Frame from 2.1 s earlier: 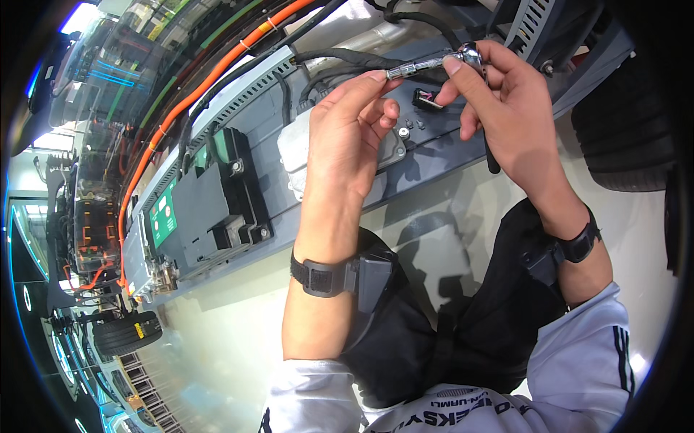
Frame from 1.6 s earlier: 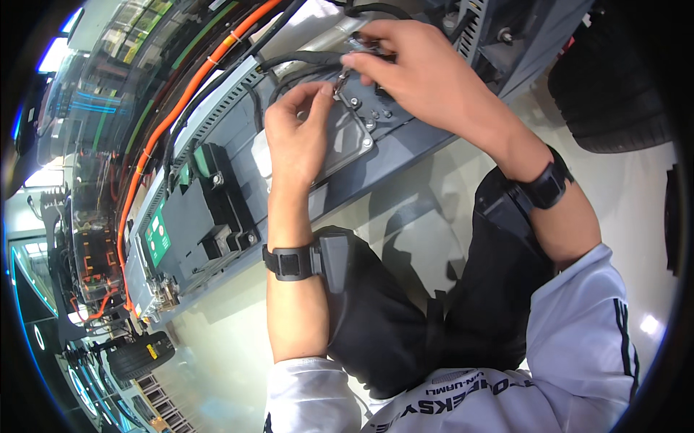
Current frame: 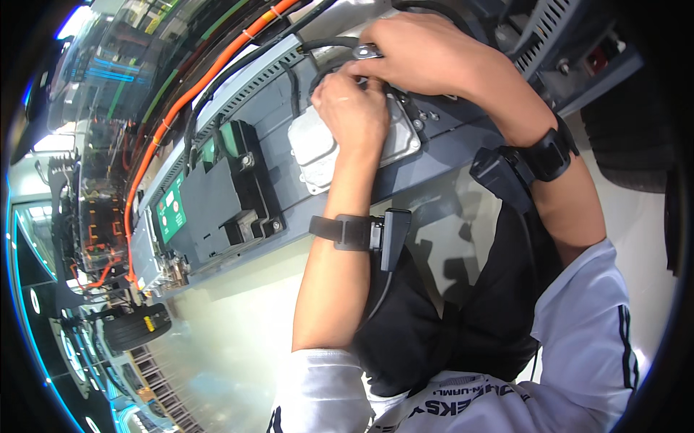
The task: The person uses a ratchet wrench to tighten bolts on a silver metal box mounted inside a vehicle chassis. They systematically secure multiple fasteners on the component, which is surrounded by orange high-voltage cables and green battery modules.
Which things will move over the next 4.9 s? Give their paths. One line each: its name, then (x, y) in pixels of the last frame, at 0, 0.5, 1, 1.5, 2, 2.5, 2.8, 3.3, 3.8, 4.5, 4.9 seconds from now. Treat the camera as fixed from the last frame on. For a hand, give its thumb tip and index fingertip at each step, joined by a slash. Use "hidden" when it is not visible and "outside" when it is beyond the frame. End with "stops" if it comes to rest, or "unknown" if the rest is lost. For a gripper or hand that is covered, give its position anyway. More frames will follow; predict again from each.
chrome ratchet wrench with black handle: (370, 52) (379, 41) (377, 48) (364, 60) (418, 113) (413, 125) hidden hidden hidden (367, 48) (361, 51)
left hand: (377, 72)/(368, 71) (387, 67)/(382, 65) (380, 66)/(373, 66) (375, 66)/(364, 68) (371, 65)/(362, 74) (379, 67)/(367, 67) stops
right hand: (369, 62)/(380, 45) (381, 54)/(393, 36) (379, 53)/(375, 35) (400, 63)/(390, 56) (409, 82)/(401, 72) (391, 67)/(383, 57) (379, 53)/(369, 42) (380, 52)/(367, 47) (373, 62)/(369, 48) (383, 42)/(379, 35) (390, 42)/(380, 33)

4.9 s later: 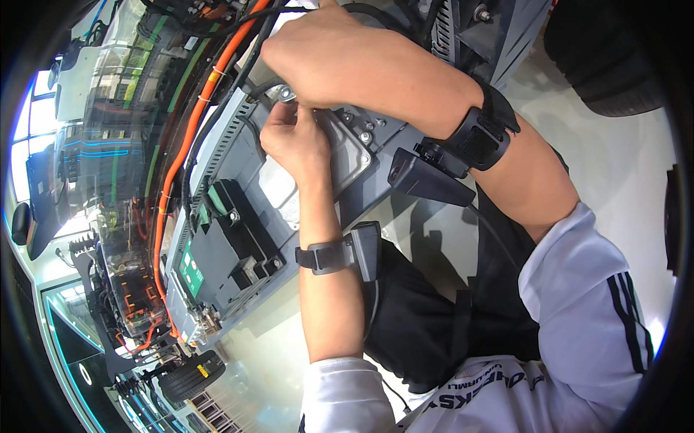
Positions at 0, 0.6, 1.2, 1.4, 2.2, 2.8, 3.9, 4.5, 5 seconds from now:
chrome ratchet wrench with black handle: (287, 93) (278, 101) (288, 92) (275, 97) (295, 88) (282, 96) (353, 134) (284, 97) (284, 93)
right hand: (303, 78)/(294, 71) (302, 92)/(293, 81) (302, 81)/(299, 70) (296, 88)/(295, 77) (318, 87)/(305, 78) (308, 86)/(303, 80) (296, 87)/(299, 75) (294, 90)/(299, 79) (294, 84)/(292, 67)

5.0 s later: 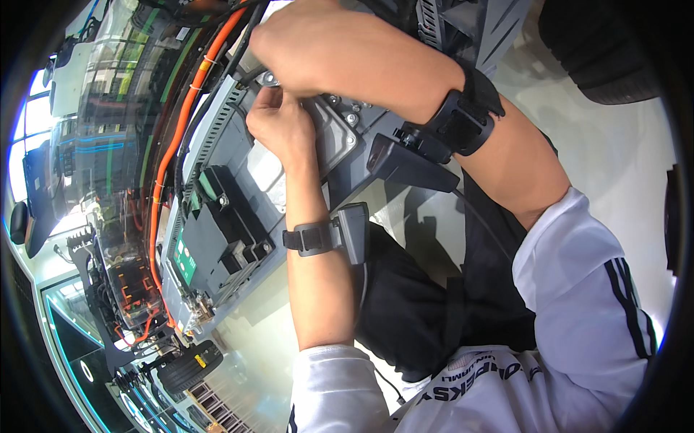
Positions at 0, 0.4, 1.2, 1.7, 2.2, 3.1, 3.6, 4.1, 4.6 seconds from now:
chrome ratchet wrench with black handle: (269, 79) (333, 113) (279, 73) (284, 74) (279, 81) (280, 79) (278, 78) (243, 35) (225, 16)
left hand: (289, 78)/(288, 80) (291, 84)/(291, 92) (294, 78)/(292, 87) (295, 82)/(292, 87) (292, 84)/(289, 82) (293, 83)/(288, 85) (294, 82)/(290, 83) (324, 99)/(296, 88) (363, 114)/(350, 102)
right hand: (278, 69)/(277, 54) (271, 75)/(271, 59) (279, 56)/(283, 45) (299, 70)/(303, 57) (293, 67)/(300, 59) (292, 77)/(298, 70) (290, 71)/(299, 64) (264, 40)/(275, 35) (244, 25)/(269, 20)

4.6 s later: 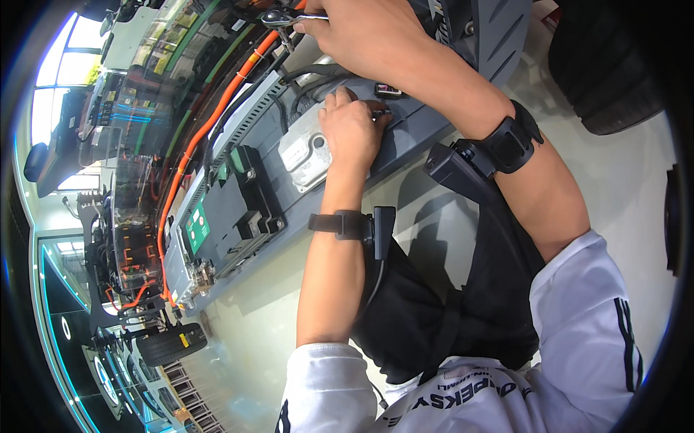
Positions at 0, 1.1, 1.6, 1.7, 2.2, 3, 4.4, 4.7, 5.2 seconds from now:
chrome ratchet wrench with black handle: (295, 18) (321, 61) (359, 120) (369, 154) (278, 257) (291, 275) (341, 213) (334, 211) (336, 204)
left hand: (386, 121)/(377, 109) (286, 102)/(300, 100) (324, 159)/(339, 159) (329, 192)/(345, 192) (248, 240)/(269, 252) (278, 247)/(291, 268) (341, 209)/(349, 209) (335, 203)/(343, 199) (334, 202)/(340, 191)
right hand: (309, 28)/(326, 29) (292, 70)/(313, 83) (333, 127)/(353, 139) (348, 160)/(363, 174) (295, 228)/(294, 263) (276, 273)/(290, 292) (320, 196)/(335, 224) (298, 200)/(331, 205) (311, 199)/(334, 210)

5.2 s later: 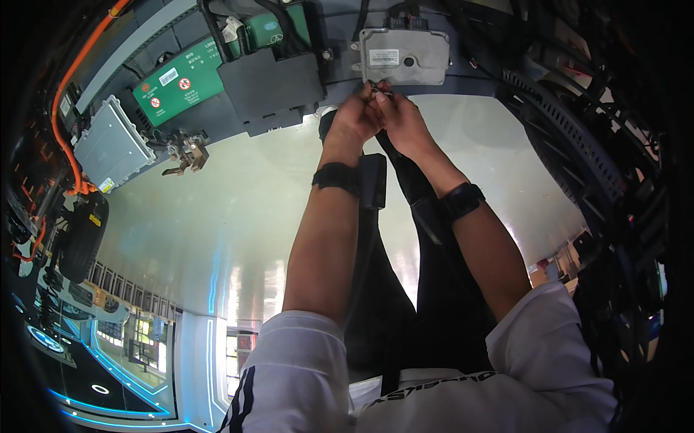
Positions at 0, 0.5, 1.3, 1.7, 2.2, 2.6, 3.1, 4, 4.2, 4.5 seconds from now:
chrome ratchet wrench with black handle: (382, 97) (394, 108) (387, 109) (393, 109) (388, 108) (389, 104) (389, 108) (387, 103) (382, 105) (385, 109)
left hand: (364, 81)/(383, 83) (370, 83)/(380, 89) (372, 83)/(385, 87) (371, 86)/(383, 90) (373, 84)/(387, 90) (373, 82)/(392, 87) (376, 83)/(398, 90) (377, 86)/(393, 92) stops
right hand: (377, 98)/(378, 101) (380, 107)/(390, 101) (374, 111)/(384, 101) (386, 108)/(393, 94) (382, 108)/(384, 98) (382, 108)/(383, 96) (379, 110)/(389, 100) (375, 111)/(385, 98) (371, 115)/(381, 99) (380, 114)/(386, 105)

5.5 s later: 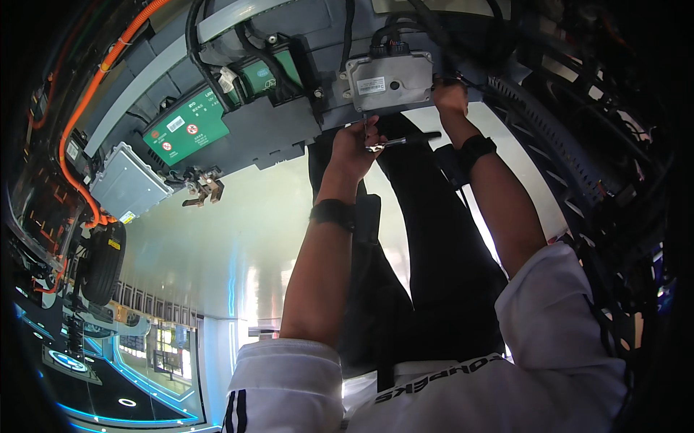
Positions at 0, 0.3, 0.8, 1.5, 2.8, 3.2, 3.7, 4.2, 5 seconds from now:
chrome ratchet wrench with black handle: (399, 141) (401, 163) (372, 166) (371, 171) (380, 131) (377, 127) stops
left hand: (363, 124)/(373, 119) (373, 128)/(380, 122) (366, 134)/(372, 150) (352, 130)/(365, 143) (361, 112)/(374, 118) (362, 111)/(377, 117) (363, 107)/(373, 111) (368, 107)/(375, 119) (372, 104)/(381, 116)
right hand: (433, 77)/(441, 84) (413, 93)/(411, 96) (372, 152)/(380, 150) (373, 161)/(381, 158) (365, 133)/(371, 139) (366, 128)/(367, 137) (371, 130)/(382, 117) (365, 135)/(381, 127) (366, 127)/(378, 131)

